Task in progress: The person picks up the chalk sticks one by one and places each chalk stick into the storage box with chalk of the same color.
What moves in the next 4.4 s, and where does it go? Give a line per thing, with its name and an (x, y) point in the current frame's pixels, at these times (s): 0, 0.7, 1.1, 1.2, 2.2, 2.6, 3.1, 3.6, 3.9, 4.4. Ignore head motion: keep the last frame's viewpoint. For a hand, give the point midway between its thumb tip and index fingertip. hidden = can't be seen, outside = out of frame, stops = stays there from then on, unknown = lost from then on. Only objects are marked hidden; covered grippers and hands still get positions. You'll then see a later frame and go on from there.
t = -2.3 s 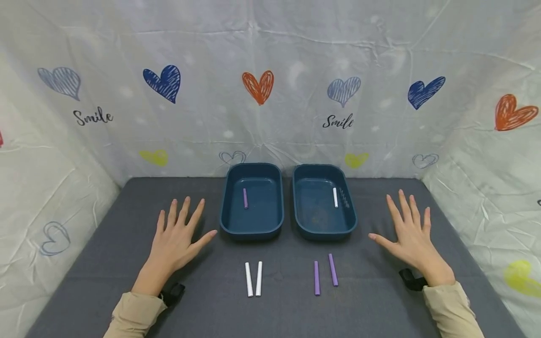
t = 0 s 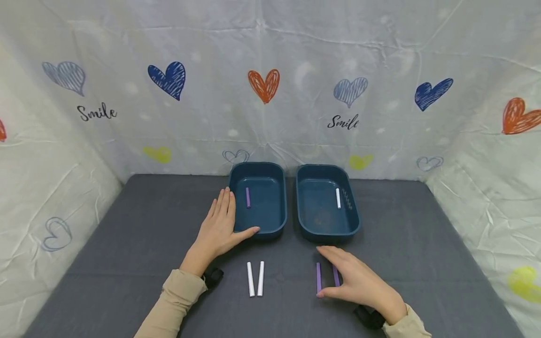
purple chalk stick: (319, 279) (319, 279) (318, 279) (317, 278) (306, 244) (299, 225) (288, 199) (273, 180) (264, 175) (258, 184)
right hand: (299, 266) (296, 273) (295, 273) (294, 273) (284, 241) (278, 223) (267, 198) (254, 179) (244, 175) (240, 183)

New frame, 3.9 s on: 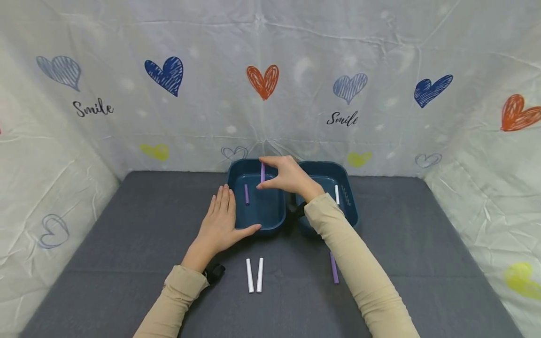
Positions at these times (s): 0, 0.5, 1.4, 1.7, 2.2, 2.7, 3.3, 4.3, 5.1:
purple chalk stick: (263, 172) (257, 181) (257, 192) stops
right hand: (243, 172) (238, 180) (238, 192) (237, 191) (236, 188) (240, 174) (257, 158) (328, 202) (317, 247)

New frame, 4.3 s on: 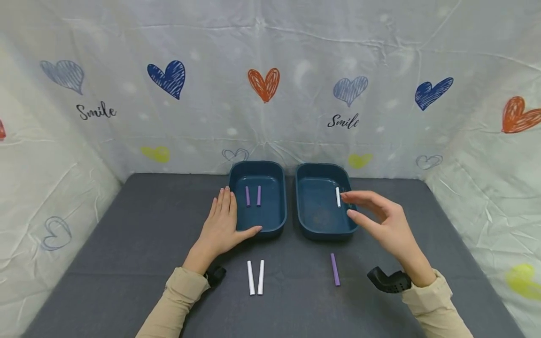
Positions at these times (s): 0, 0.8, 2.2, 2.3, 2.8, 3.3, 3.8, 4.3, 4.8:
purple chalk stick: (335, 269) (335, 269) (335, 270) (336, 269) (330, 261) (317, 242) (301, 221) (286, 202) (278, 193)
right hand: (329, 203) (318, 249) (312, 264) (311, 263) (308, 256) (296, 238) (281, 218) (267, 200) (259, 192)

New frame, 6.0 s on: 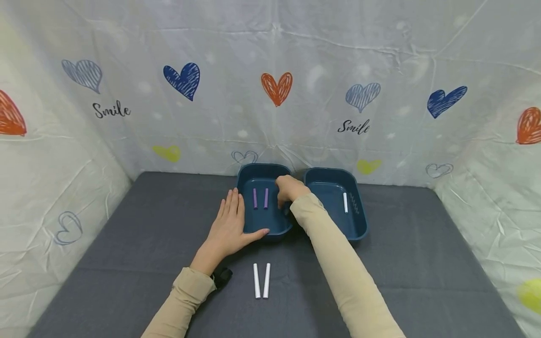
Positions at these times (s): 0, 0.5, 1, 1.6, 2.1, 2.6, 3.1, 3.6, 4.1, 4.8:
right hand: (262, 195) (263, 199) (262, 197) (261, 196) (262, 197) (261, 196) (259, 195) (255, 191) (258, 178) (300, 167)

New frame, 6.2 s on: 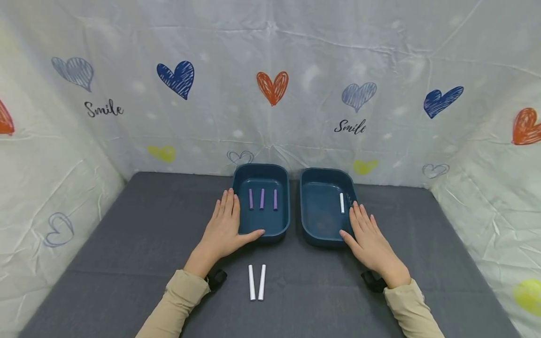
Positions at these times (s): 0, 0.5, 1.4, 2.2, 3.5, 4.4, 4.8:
white chalk stick: (262, 283) (262, 283) (262, 283) (262, 283) (287, 280) (315, 255) (322, 240)

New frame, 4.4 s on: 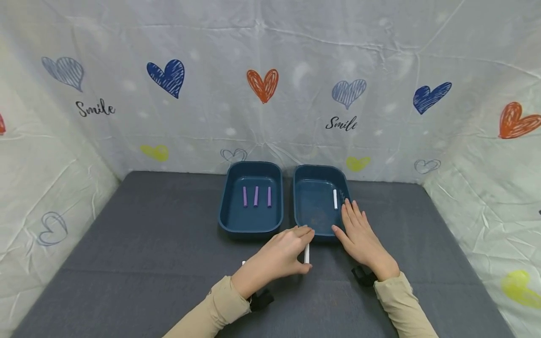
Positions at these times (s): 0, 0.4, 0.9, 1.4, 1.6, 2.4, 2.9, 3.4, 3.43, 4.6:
white chalk stick: (307, 251) (314, 235) (321, 215) (323, 196) (323, 195) (323, 193) (320, 198) hidden hidden (326, 200)
left hand: (296, 247) (303, 232) (309, 211) (309, 195) (309, 196) (310, 194) (309, 198) (308, 201) (308, 201) (309, 193)

